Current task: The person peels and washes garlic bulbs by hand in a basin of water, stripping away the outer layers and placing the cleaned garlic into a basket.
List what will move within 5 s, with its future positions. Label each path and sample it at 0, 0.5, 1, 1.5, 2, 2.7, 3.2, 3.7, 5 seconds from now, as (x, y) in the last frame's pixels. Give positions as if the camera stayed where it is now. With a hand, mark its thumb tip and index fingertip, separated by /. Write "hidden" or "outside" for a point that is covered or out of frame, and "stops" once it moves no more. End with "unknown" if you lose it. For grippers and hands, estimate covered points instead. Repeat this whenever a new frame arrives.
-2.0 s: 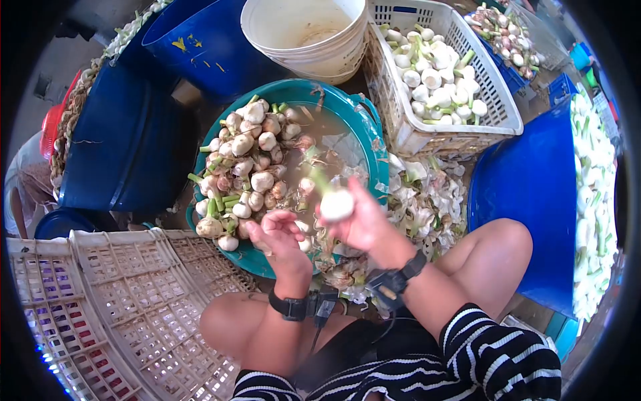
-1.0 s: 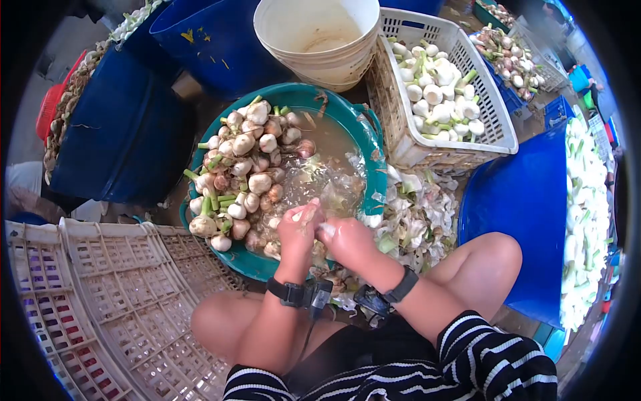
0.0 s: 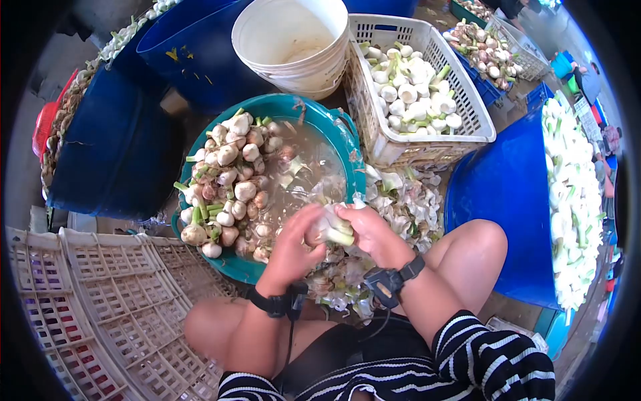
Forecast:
garlic bulb with green stem: (329, 228) (278, 220) (337, 206) hidden hidden hidden hidden hidden hidden
garlic bulb with green stem: hidden hidden hidden (276, 227) (290, 219) (323, 217) (275, 216) (289, 218) hidden
left hand: (318, 239)/(322, 211) (260, 210)/(272, 208) (245, 207)/(274, 206) (254, 204)/(255, 205) (278, 206)/(292, 207) (312, 225)/(318, 211) (257, 205)/(267, 210) (274, 208)/(273, 222) (199, 214)/(215, 211)
right hand: (333, 202)/(328, 205) (411, 214)/(399, 214) (365, 177)/(338, 179) (269, 235)/(275, 218) (297, 221)/(305, 223) (330, 198)/(323, 206) (360, 214)/(353, 205) (318, 226)/(321, 229) (266, 229)/(274, 231)

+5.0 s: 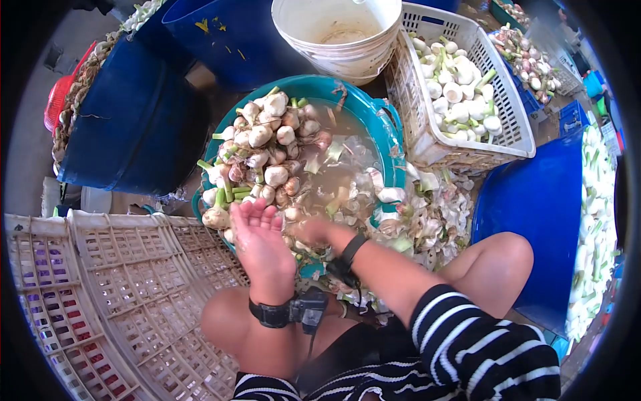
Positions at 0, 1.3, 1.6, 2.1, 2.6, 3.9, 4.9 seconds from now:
garlic bulb with green stem: hidden (347, 227) (339, 212) (300, 222) (321, 233) hidden hidden
left hand: (230, 205)/(248, 202) (353, 231)/(349, 206) (324, 209)/(327, 198) (284, 203)/(297, 204) (288, 207)/(300, 216) (300, 193)/(306, 195) (355, 231)/(344, 195)
right hand: (297, 220)/(304, 221) (356, 204)/(351, 210) (365, 210)/(355, 211) (428, 214)/(431, 212) (346, 238)/(349, 250) (312, 221)/(318, 222) (355, 204)/(350, 211)

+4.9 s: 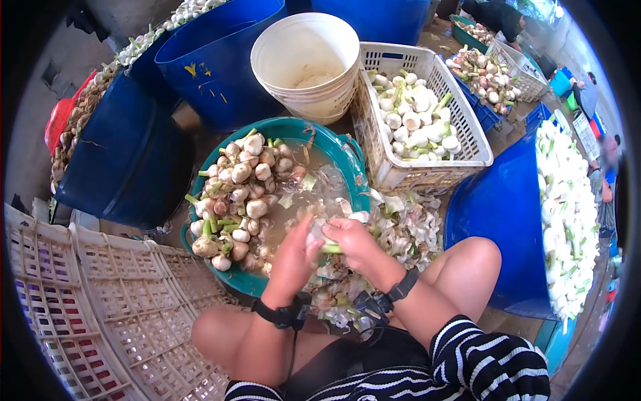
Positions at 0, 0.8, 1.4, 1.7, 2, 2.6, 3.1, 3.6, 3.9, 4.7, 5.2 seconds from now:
garlic bulb with green stem: (319, 238) (275, 235) (309, 241) (304, 49) (306, 79) hidden hidden hidden hidden hidden hidden
small garlic bulb: hidden hidden hidden hidden (273, 233) (295, 243) (302, 239) (305, 242) (310, 241) (292, 224) (328, 253)
left hand: (321, 244)/(310, 215) (260, 223)/(271, 226) (289, 222)/(287, 225) (231, 223)/(240, 220) (252, 229)/(256, 231) (288, 226)/(293, 224) (306, 233)/(306, 226) (312, 250)/(304, 221) (315, 243)/(308, 222) (278, 224)/(290, 219) (285, 228)/(291, 231)
right hand: (321, 223)/(317, 229) (366, 241)/(374, 235) (312, 216)/(298, 229) (266, 194)/(266, 193) (273, 227)/(279, 237) (303, 247)/(311, 250) (315, 237)/(314, 237) (320, 248)/(330, 246) (322, 237)/(321, 245) (355, 258)/(341, 250) (334, 213)/(323, 223)

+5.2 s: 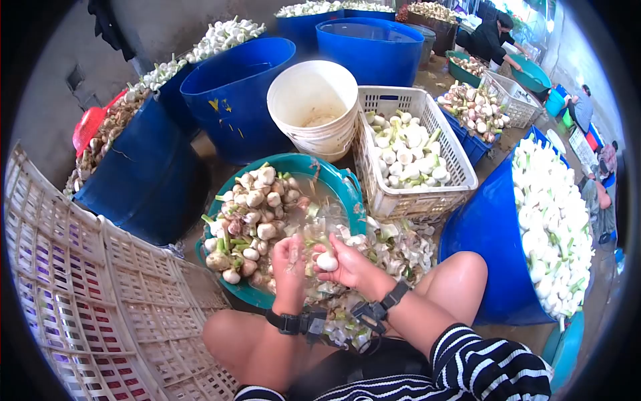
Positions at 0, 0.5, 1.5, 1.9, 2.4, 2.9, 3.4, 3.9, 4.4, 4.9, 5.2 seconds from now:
garlic bulb with green stem: hidden hidden (271, 256) (288, 224) (289, 235) (254, 242) (338, 159) hidden hidden hidden hidden
left hand: (292, 234)/(296, 239) (187, 245)/(195, 242) (266, 241)/(262, 244) (283, 211)/(287, 224) (290, 237)/(283, 216) (240, 237)/(251, 235) (251, 229)/(258, 229) (286, 242)/(288, 243) (266, 232)/(279, 233) (281, 238)/(284, 239) (282, 242)/(284, 236)
right hand: (332, 228)/(324, 237) (380, 9)/(358, 36) (272, 255)/(279, 261) (292, 226)/(300, 230) (295, 216)/(293, 223) (315, 190)/(310, 189) (331, 161)/(306, 169) (331, 249)/(327, 249) (289, 232)/(281, 223) (290, 249)/(298, 249) (290, 246)/(293, 247)

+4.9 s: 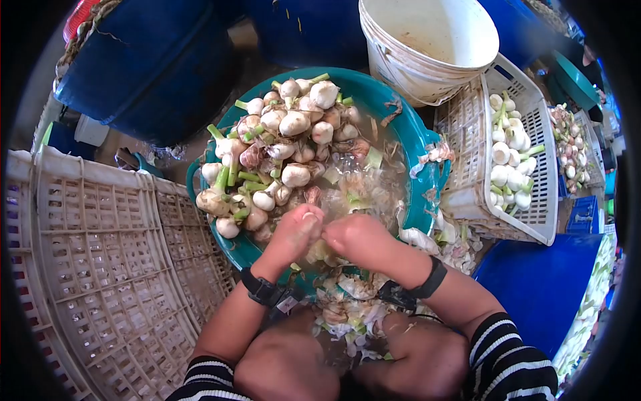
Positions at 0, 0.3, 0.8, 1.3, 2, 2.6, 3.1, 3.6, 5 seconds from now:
garlic bulb with green stem: (319, 231) (317, 226) (289, 195) (294, 223) (295, 215) (526, 131) hidden hidden hidden
garlic bulb with green stem: hidden hidden hidden hidden hidden hidden (301, 225) (299, 219) outside
left hand: (320, 212)/(323, 211) (321, 221)/(325, 208) (276, 195)/(279, 189) (264, 193)/(282, 202) (270, 201)/(290, 212) (305, 235)/(290, 228) (305, 208)/(306, 214) (292, 198)/(301, 195) unknown
right hand: (329, 235)/(339, 237) (329, 225)/(332, 226) (329, 245)/(319, 238) (325, 230)/(320, 213) (338, 221)/(345, 222) (467, 124)/(418, 107) (308, 237)/(319, 244) (316, 213)/(313, 226) (403, 162)/(374, 164)

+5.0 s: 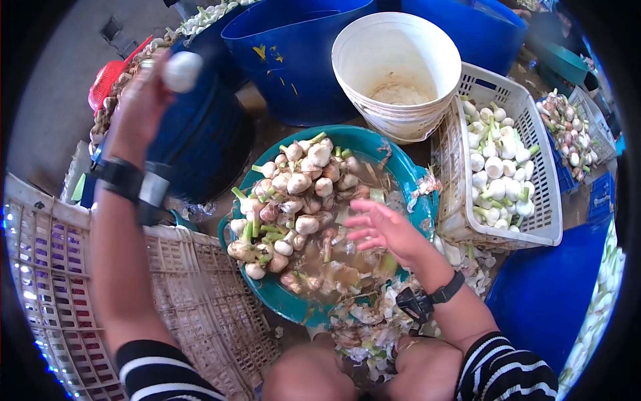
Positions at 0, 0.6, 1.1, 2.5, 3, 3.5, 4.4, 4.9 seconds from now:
garlic bulb with green stem: (182, 71) (366, 44) hidden hidden hidden hidden hidden hidden
purplish garlic bulb with green stem: hidden hidden (305, 265) (329, 240) (309, 241) (297, 240) (307, 245) (310, 247)
left hand: (164, 61)/(174, 70) (323, 255)/(315, 255) (293, 240)/(310, 247) (313, 257)/(315, 245) (299, 249)/(294, 246) (284, 241)/(283, 240) (290, 244)/(287, 248) (298, 247)/(295, 252)
right hand: (367, 208)/(351, 212) (352, 172)/(335, 181) (312, 262)/(319, 260) (337, 234)/(335, 242) (322, 248)/(331, 252) (335, 249)/(346, 251) (315, 251)/(326, 252) (320, 249)/(332, 250)

